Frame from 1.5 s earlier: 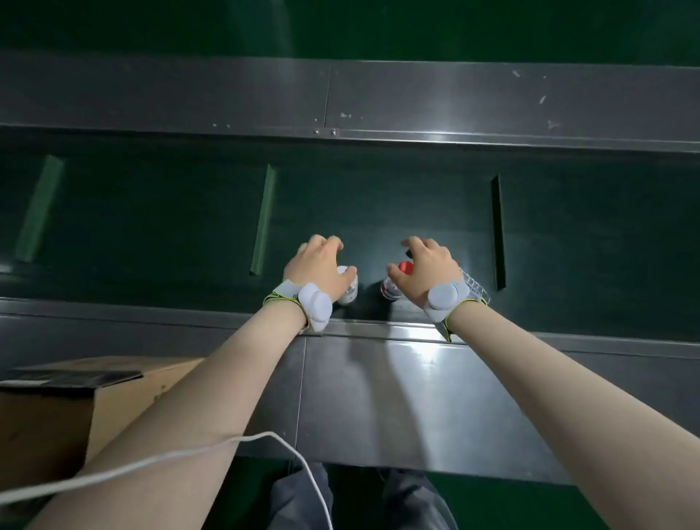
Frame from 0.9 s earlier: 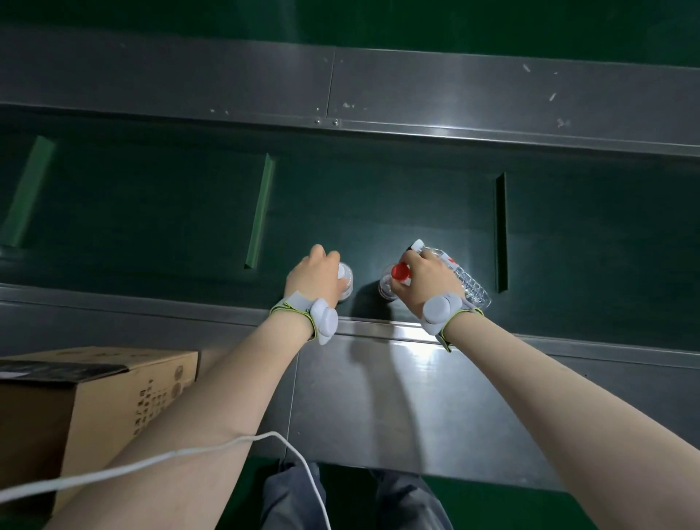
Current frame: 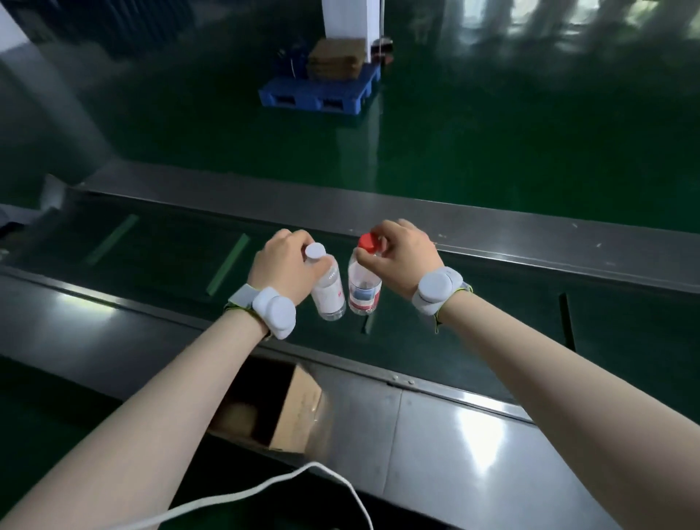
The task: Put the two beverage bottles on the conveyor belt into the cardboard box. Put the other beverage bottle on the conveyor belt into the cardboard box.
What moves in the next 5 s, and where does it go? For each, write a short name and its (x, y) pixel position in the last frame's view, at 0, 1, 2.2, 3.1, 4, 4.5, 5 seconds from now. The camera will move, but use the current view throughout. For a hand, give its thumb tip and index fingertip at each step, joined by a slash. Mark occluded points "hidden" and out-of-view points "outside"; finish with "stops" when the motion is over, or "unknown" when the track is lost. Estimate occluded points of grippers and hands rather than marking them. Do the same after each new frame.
white-capped bottle with white label: (326, 286) (188, 390) hidden (217, 387) stops
red-capped bottle: (364, 279) (216, 383) (243, 395) stops
clear ribbed water bottle with white cap: (531, 366) (531, 366) (531, 366) (531, 366) (515, 354) (496, 342) (443, 318)
left hand: (326, 257)/(312, 256) (190, 367)/(172, 368) (215, 375)/(210, 376) (448, 315)/(442, 307) (447, 358)/(440, 351) (457, 349)/(447, 340) (433, 293)/(425, 289)
right hand: (358, 251)/(374, 247) (203, 365)/(213, 357) (266, 372)/(268, 372) (473, 322)/(477, 317) (517, 366)/(527, 348) (499, 352)/(508, 342) (440, 327)/(450, 304)

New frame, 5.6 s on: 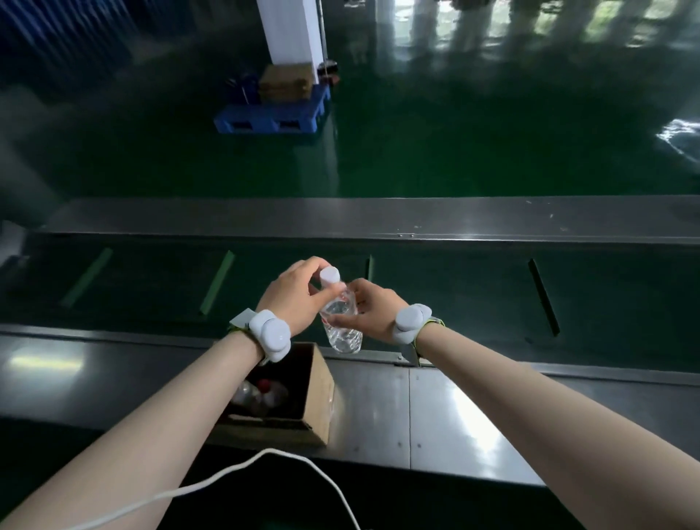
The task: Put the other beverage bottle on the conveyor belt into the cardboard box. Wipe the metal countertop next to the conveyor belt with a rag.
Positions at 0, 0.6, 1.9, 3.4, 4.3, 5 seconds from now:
clear ribbed water bottle with white cap: (340, 315) (274, 383) hidden hidden hidden hidden
left hand: (341, 284)/(332, 275) (277, 354)/(267, 348) (287, 380)/(282, 372) outside outside outside
right hand: (327, 317)/(344, 297) (267, 383)/(285, 353) (293, 369)/(296, 361) outside outside outside

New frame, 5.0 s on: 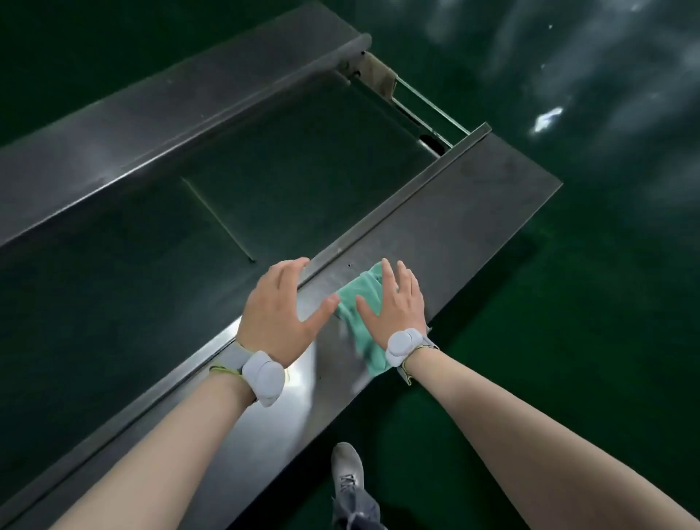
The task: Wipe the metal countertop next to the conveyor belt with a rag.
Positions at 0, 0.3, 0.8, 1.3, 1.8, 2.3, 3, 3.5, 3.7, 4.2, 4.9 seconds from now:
mint green rag: (370, 311) (376, 317) (377, 312) (359, 321) (336, 333) (327, 327) (343, 322) (350, 318) (352, 319) (314, 371) (274, 400)
left hand: (332, 293)/(303, 261) (353, 308)/(329, 283) (326, 318)/(309, 303) (317, 329)/(303, 312) (322, 311)/(328, 306) (293, 300)/(302, 300) (315, 326)/(305, 307) (307, 338)/(306, 311) (307, 348)/(306, 318) (237, 392)/(233, 365) (192, 448)/(176, 428)
right hand: (357, 296)/(386, 261) (352, 313)/(372, 281) (358, 297)/(366, 274) (353, 296)/(351, 281) (341, 306)/(345, 285) (334, 300)/(334, 303) (348, 307)/(356, 285) (310, 321)/(319, 288) (317, 313)/(321, 290) (271, 372)/(276, 345) (214, 426)/(222, 386)

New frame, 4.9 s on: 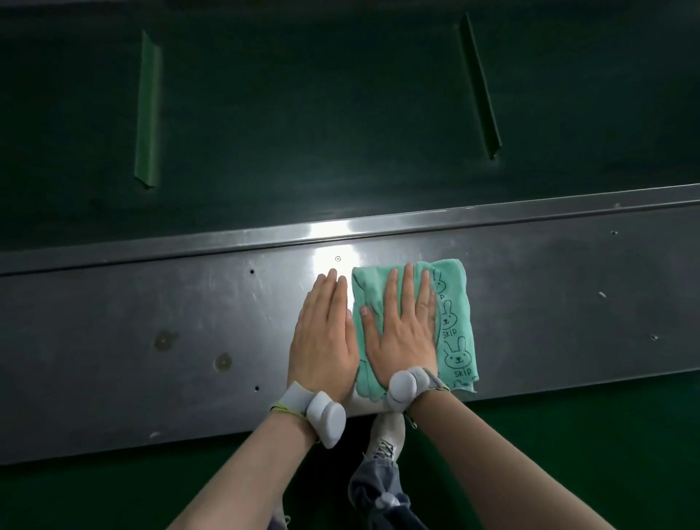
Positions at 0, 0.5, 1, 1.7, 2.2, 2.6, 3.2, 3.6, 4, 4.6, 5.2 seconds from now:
mint green rag: (416, 326) (466, 326) (367, 343) (346, 361) (219, 375) (326, 355) (198, 371) (126, 379) (252, 356) (105, 365) (299, 306)
left hand: (344, 313)/(338, 279) (328, 298)/(313, 266) (249, 310)/(237, 278) (101, 362)/(85, 325) (118, 370)/(115, 336) (131, 365)/(101, 331) (52, 357)/(69, 325) (11, 353)/(26, 322) (14, 355)/(27, 324) outside (60, 343)/(49, 301)
right hand: (369, 307)/(399, 271) (424, 301)/(455, 268) (324, 321)/(345, 285) (312, 335)/(335, 303) (179, 358)/(200, 317) (289, 336)/(311, 297) (166, 342)/(194, 312) (75, 366)/(107, 321) (222, 324)/(259, 294) (62, 354)/(88, 311) (277, 272)/(317, 252)

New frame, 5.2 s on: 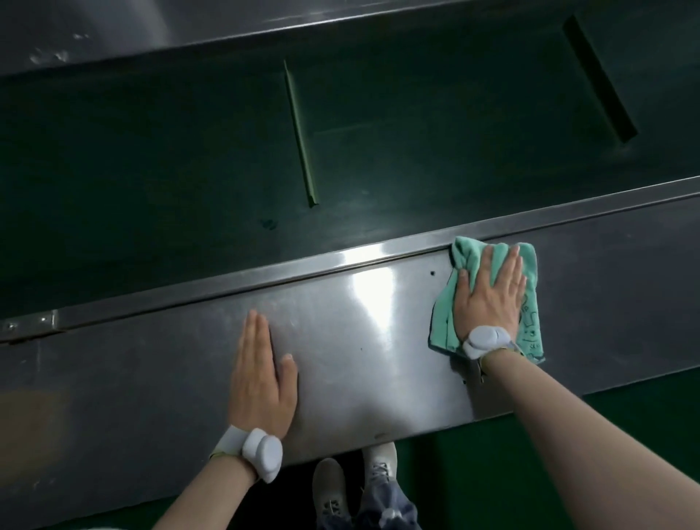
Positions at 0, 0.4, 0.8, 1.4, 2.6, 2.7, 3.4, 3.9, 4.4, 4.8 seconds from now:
mint green rag: (488, 301) (450, 305) (300, 337) (281, 353) (160, 393) (196, 389) (145, 374) (132, 402) (217, 427) (106, 459)
left hand: (285, 355)/(261, 318) (273, 352)/(254, 319) (169, 368)/(151, 328) (170, 370)/(151, 335) (41, 430)/(32, 397) (38, 426)/(32, 390) outside outside outside (10, 452)/outside
right hand: (464, 270)/(493, 249) (419, 277)/(447, 253) (266, 312)/(294, 283) (248, 333)/(271, 298) (125, 387)/(141, 345) (167, 375)/(183, 334) (111, 356)/(132, 319) (99, 390)/(118, 348) (192, 394)/(235, 370) (68, 448)/(92, 402)

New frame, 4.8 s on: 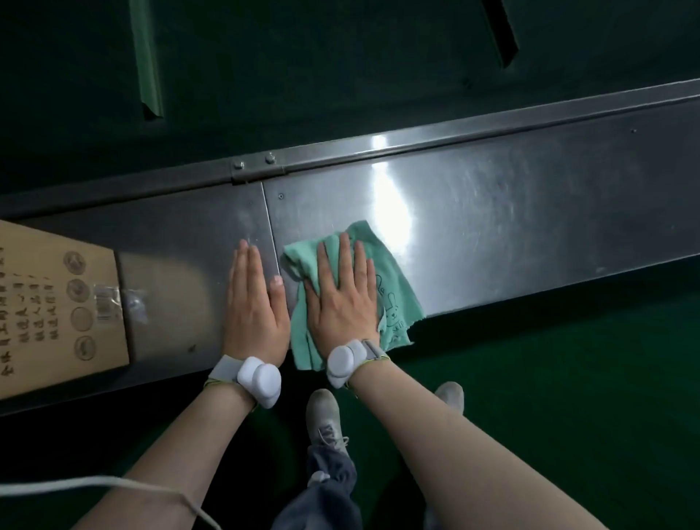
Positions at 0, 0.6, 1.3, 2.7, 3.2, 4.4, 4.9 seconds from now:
mint green rag: (352, 295) (441, 279) (427, 278) (587, 220) (635, 202) outside outside
left hand: (273, 281)/(250, 251) (288, 278)/(262, 250) (370, 258)/(346, 230) (509, 202)/(488, 207) (591, 173)/(562, 147) (672, 160)/(641, 142) outside/(693, 119)
right hand: (314, 284)/(330, 244) (409, 257)/(432, 227) (397, 276)/(396, 237) (553, 204)/(563, 174) (611, 187)/(612, 158) (676, 153)/(672, 122) outside

